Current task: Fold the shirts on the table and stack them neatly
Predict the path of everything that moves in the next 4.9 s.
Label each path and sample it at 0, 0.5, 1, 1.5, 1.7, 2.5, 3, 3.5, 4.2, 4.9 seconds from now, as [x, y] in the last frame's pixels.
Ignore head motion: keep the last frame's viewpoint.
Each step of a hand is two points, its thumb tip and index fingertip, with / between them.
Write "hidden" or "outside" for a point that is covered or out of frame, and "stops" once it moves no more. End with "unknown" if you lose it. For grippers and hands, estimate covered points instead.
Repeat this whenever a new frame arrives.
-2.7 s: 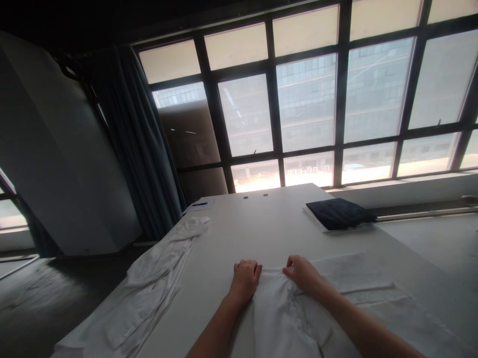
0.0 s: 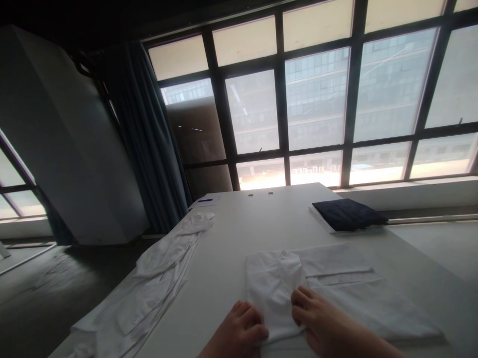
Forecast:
left hand: [265, 344]/[265, 337] [267, 343]/[266, 336] [271, 336]/[262, 340] [272, 340]/[270, 332] [272, 336]/[267, 334] [278, 343]/[279, 315] [277, 331]/[274, 328] [277, 339]/[274, 329] [280, 344]/[274, 325] [279, 340]/[274, 327]
right hand: [313, 334]/[299, 329] [306, 325]/[294, 304] [306, 318]/[294, 313] [311, 334]/[295, 331] [301, 322]/[285, 297] [300, 329]/[282, 307] [299, 330]/[287, 320] [299, 332]/[287, 330] [294, 335]/[289, 336] [301, 337]/[291, 336]

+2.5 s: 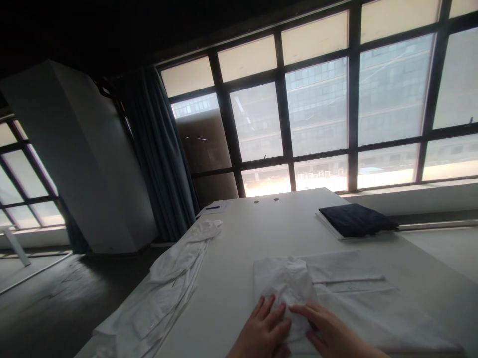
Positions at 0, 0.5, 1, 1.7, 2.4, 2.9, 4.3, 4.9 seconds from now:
left hand: [289, 351]/[289, 323] [287, 339]/[285, 336] [288, 348]/[284, 337] [291, 353]/[284, 333] [290, 349]/[284, 335] outside/[286, 335] [297, 313]/[294, 285] [302, 339]/[280, 278]
right hand: [310, 337]/[291, 314] [310, 338]/[297, 328] [310, 339]/[297, 336] [305, 343]/[300, 343] [312, 345]/[302, 344] [317, 355]/[303, 347] [301, 337]/[288, 296] [284, 286]/[278, 271]

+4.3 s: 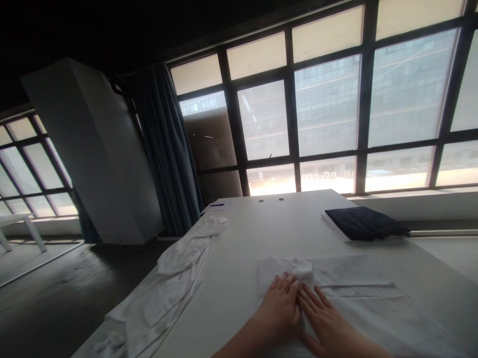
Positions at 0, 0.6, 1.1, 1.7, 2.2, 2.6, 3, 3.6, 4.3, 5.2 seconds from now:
white shirt: [344, 303] [345, 300] [339, 303] [333, 306] [322, 305] [320, 305] [321, 296] [285, 304] [293, 310] [291, 309]
left hand: [302, 313]/[299, 285] [306, 339]/[284, 277] [301, 336]/[285, 281] [312, 313]/[297, 270] [312, 312]/[302, 281] [322, 321]/[302, 279] [339, 320]/[314, 272] [278, 250]/[282, 260] [265, 261]/[264, 264] [259, 261]/[258, 265]
right hand: [306, 337]/[293, 295] [289, 285]/[283, 270] [307, 293]/[303, 270] [364, 260]/[369, 260] [352, 268]/[360, 276] [354, 271]/[349, 261] [350, 247]/[346, 248] [286, 261]/[285, 252] [290, 254]/[289, 249] [302, 260]/[309, 267]

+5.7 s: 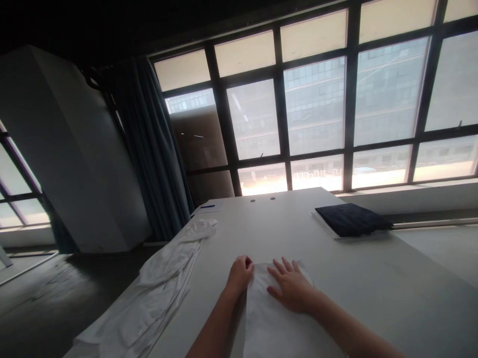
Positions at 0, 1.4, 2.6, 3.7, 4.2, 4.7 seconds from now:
white shirt: [285, 313] [271, 281] [275, 272] stops
left hand: [250, 264]/[252, 264] [279, 317]/[280, 306] [252, 306]/[260, 309] [296, 323]/[287, 279] [283, 324]/[279, 285] [261, 292]/[269, 284]
right hand: [270, 287]/[269, 266] [279, 297]/[274, 280] [316, 299]/[290, 277] [297, 318]/[286, 285] [299, 315]/[293, 310] [305, 300]/[297, 282]

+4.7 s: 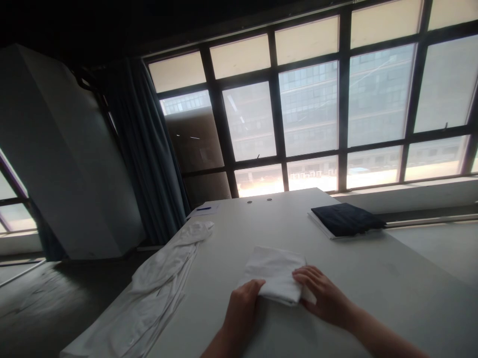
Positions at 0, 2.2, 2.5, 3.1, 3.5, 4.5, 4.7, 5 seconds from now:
white shirt: [274, 274] [289, 275] [284, 269] [283, 273] [282, 273] [366, 252] [349, 195] [344, 207]
left hand: [257, 295]/[266, 287] [268, 311]/[282, 301] [266, 294]/[271, 286] [276, 312]/[282, 298] [280, 311]/[281, 300] [271, 306]/[277, 299] [270, 306]/[276, 299] [271, 311]/[278, 302]
right hand: [301, 301]/[294, 283] [300, 303]/[290, 295] [299, 304]/[286, 284] [305, 292]/[292, 284] [302, 296]/[292, 286] [343, 214]/[346, 216] [352, 184]/[352, 182] [350, 219]/[346, 217]

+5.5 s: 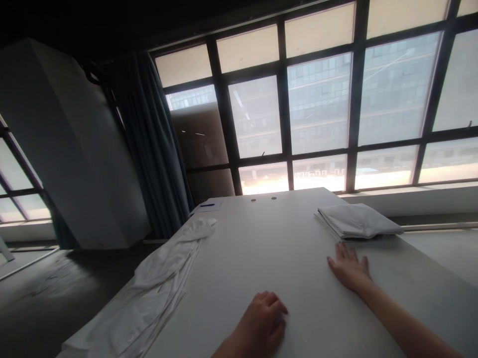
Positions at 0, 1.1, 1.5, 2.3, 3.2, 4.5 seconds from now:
white shirt: [161, 272] [167, 271] [199, 275] [246, 275] [259, 281] [312, 287]
left hand: [279, 327]/[288, 318] [162, 251]/[161, 250] [237, 273]/[240, 274] [276, 316]/[268, 282] [308, 356]/[308, 354] [296, 347]/[288, 302]
right hand: [331, 259]/[336, 246] [300, 283]/[298, 267] [310, 266]/[303, 260] [304, 280]/[302, 281] [311, 274]/[310, 260] [335, 258]/[338, 256]

